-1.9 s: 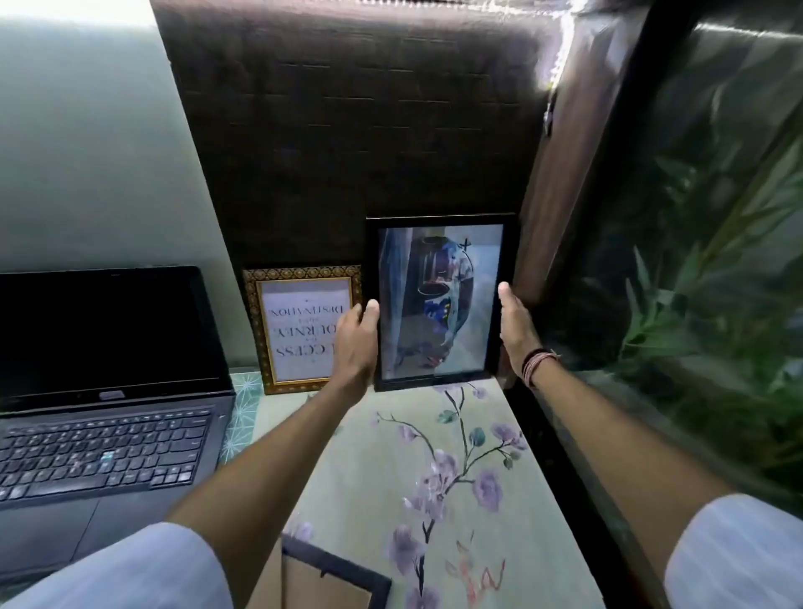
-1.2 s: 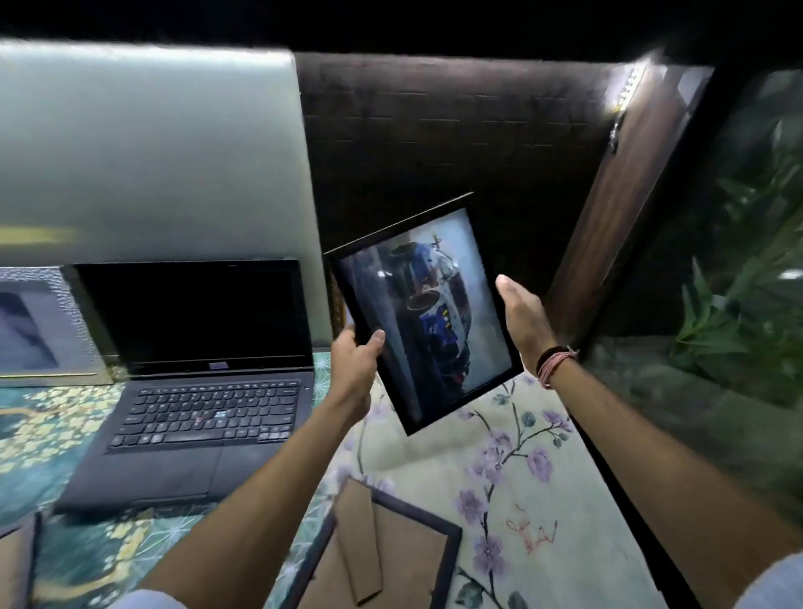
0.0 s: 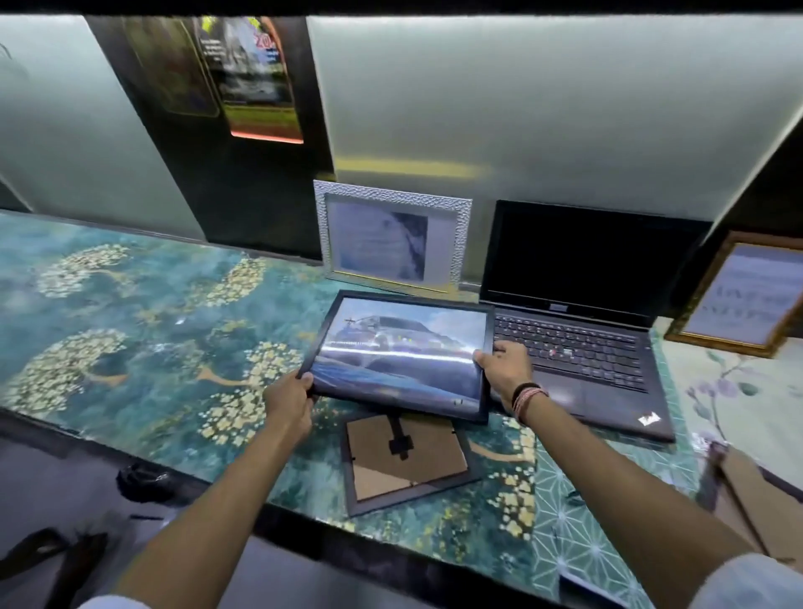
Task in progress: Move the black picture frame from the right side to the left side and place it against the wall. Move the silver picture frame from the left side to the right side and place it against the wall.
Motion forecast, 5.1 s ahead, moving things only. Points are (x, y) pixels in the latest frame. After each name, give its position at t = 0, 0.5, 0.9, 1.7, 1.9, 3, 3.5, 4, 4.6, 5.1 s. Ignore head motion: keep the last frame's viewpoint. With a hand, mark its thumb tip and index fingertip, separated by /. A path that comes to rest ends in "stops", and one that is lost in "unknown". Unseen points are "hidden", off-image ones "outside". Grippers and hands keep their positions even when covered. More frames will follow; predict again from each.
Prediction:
black frame with car picture: (401, 355) (380, 360) (383, 366) (399, 354) stops
silver textured 'Small Steps' frame: (391, 239) (391, 239) (391, 239) (392, 242) (390, 228) outside outside outside outside outside
left hand: (312, 382)/(312, 371) (280, 373)/(287, 378) (296, 348)/(296, 347) (339, 263)/(325, 258) (362, 287)/(355, 276) outside outside outside outside outside
right hand: (474, 358)/(482, 364) (436, 359)/(445, 368) (449, 345)/(452, 346) (463, 225)/(456, 224) (474, 235)/(464, 236) outside outside outside outside outside

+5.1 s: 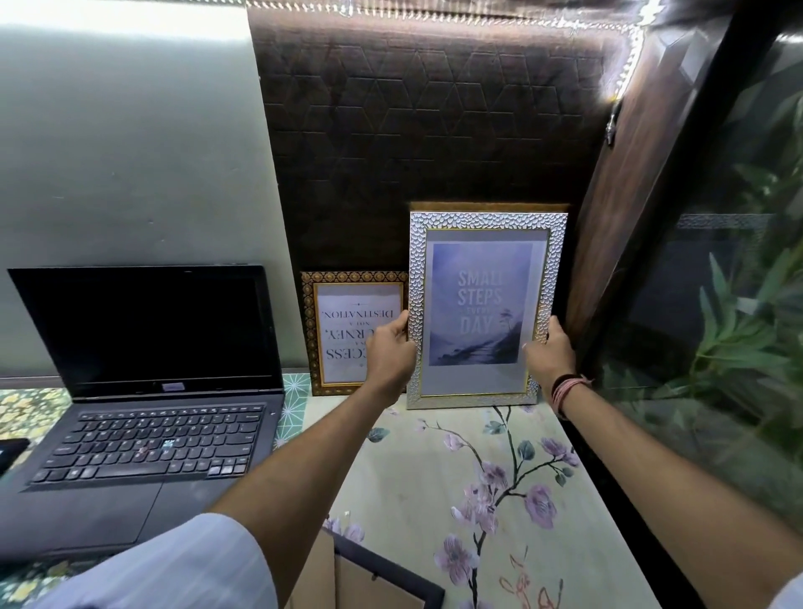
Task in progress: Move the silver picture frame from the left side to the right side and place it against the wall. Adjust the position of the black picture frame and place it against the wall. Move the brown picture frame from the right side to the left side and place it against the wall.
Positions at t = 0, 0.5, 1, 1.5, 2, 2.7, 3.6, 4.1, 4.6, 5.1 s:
black frame with car picture: (10, 452) (10, 452) (10, 452) outside outside outside outside stops
gold-brown 'Success' frame: (351, 331) (351, 331) (351, 331) (351, 331) (351, 331) (351, 331) (351, 331) (351, 331) (356, 341) (341, 361)
left hand: (412, 346)/(411, 314) (309, 382)/(304, 361) outside outside outside outside (92, 425)/(109, 410) (315, 383)/(322, 367) (313, 374)/(321, 367) (274, 384)/(286, 374)
right hand: (527, 347)/(542, 320) (357, 382)/(356, 365) (21, 477)/(32, 486) outside outside/(15, 354) (5, 341)/(60, 307) (172, 393)/(174, 385) (371, 366)/(380, 359) (403, 373)/(408, 359) (381, 365)/(383, 357)

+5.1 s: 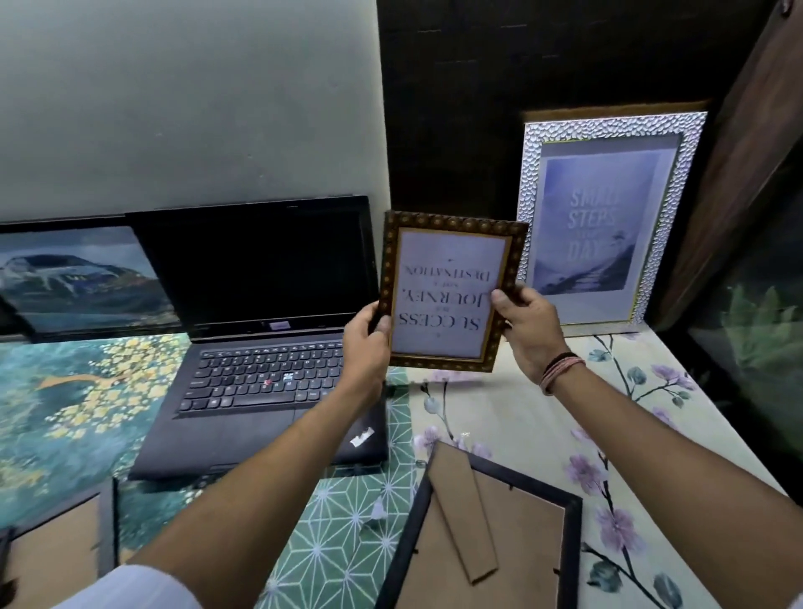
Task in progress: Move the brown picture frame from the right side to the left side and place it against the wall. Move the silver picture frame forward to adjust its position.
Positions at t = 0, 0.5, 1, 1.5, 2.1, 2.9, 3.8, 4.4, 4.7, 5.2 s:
gold-brown 'Success' frame: (447, 293) (340, 266) (37, 371) outside outside outside outside hidden hidden hidden
left hand: (386, 317)/(395, 307) (301, 354)/(303, 343) outside outside outside outside outside (303, 340)/(316, 343) (491, 295)/(493, 298) (525, 286)/(516, 262)
right hand: (493, 293)/(490, 286) (349, 319)/(355, 314) (83, 341)/(61, 321) outside outside outside outside (390, 323)/(373, 336) (605, 274)/(589, 284) (652, 273)/(640, 259)

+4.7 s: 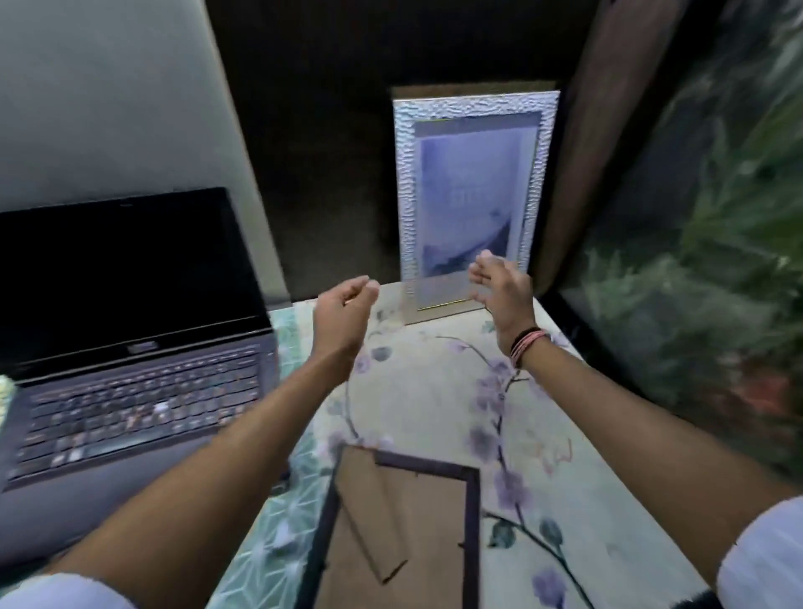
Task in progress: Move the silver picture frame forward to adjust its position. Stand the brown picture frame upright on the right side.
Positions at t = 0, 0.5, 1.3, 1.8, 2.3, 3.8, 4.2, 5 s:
silver textured 'Small Steps' frame: (469, 203) (464, 203) (369, 214) (373, 210) (369, 237) stops
dark brown 'Stay Focused' frame: (395, 534) (395, 534) (395, 534) (395, 534) (395, 534) (414, 395) (421, 387) (414, 405)
left hand: (378, 288)/(381, 290) (414, 271)/(405, 246) (312, 287)/(292, 260) (328, 303)/(291, 268) (303, 516)/(308, 480) (349, 477)/(363, 441) (355, 454)/(366, 421) (323, 518)/(334, 460)
right hand: (482, 255)/(470, 266) (526, 246)/(516, 233) (443, 247)/(424, 239) (443, 256)/(438, 243) (444, 475)/(433, 447) (488, 444)/(477, 433) (493, 432)/(482, 410) (479, 507)/(491, 481)

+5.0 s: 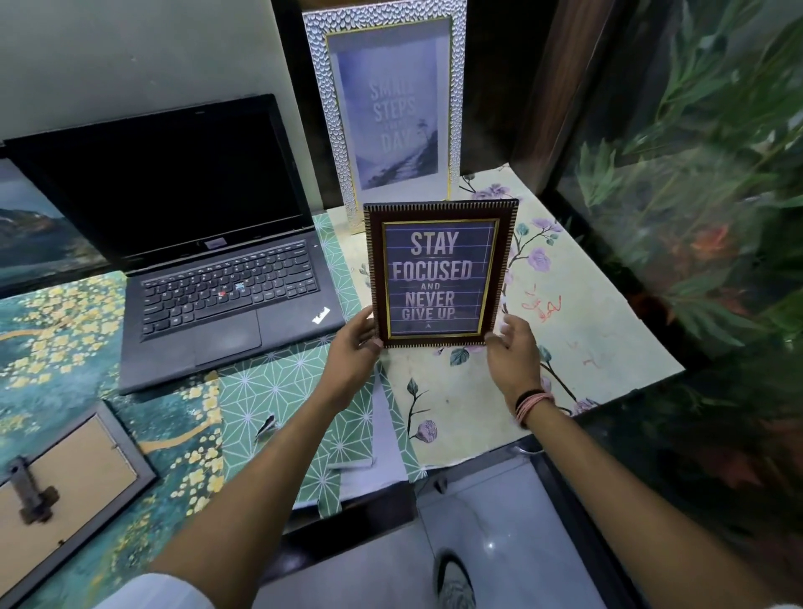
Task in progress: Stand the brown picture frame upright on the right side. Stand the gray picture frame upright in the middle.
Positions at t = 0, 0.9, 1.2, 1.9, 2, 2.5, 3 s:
dark brown 'Stay Focused' frame: (437, 274) (415, 311) stops
gray-backed 'Great Things' frame: (63, 496) (63, 496) (62, 494) (33, 503) (29, 492) (0, 421) outside
left hand: (377, 345)/(380, 310) outside outside outside outside outside outside
right hand: (489, 336)/(498, 322) (124, 450)/(129, 448) (116, 456)/(103, 473) (86, 426)/(92, 448) (89, 408)/(90, 441) (45, 359)/(40, 370) (3, 373)/(11, 368)

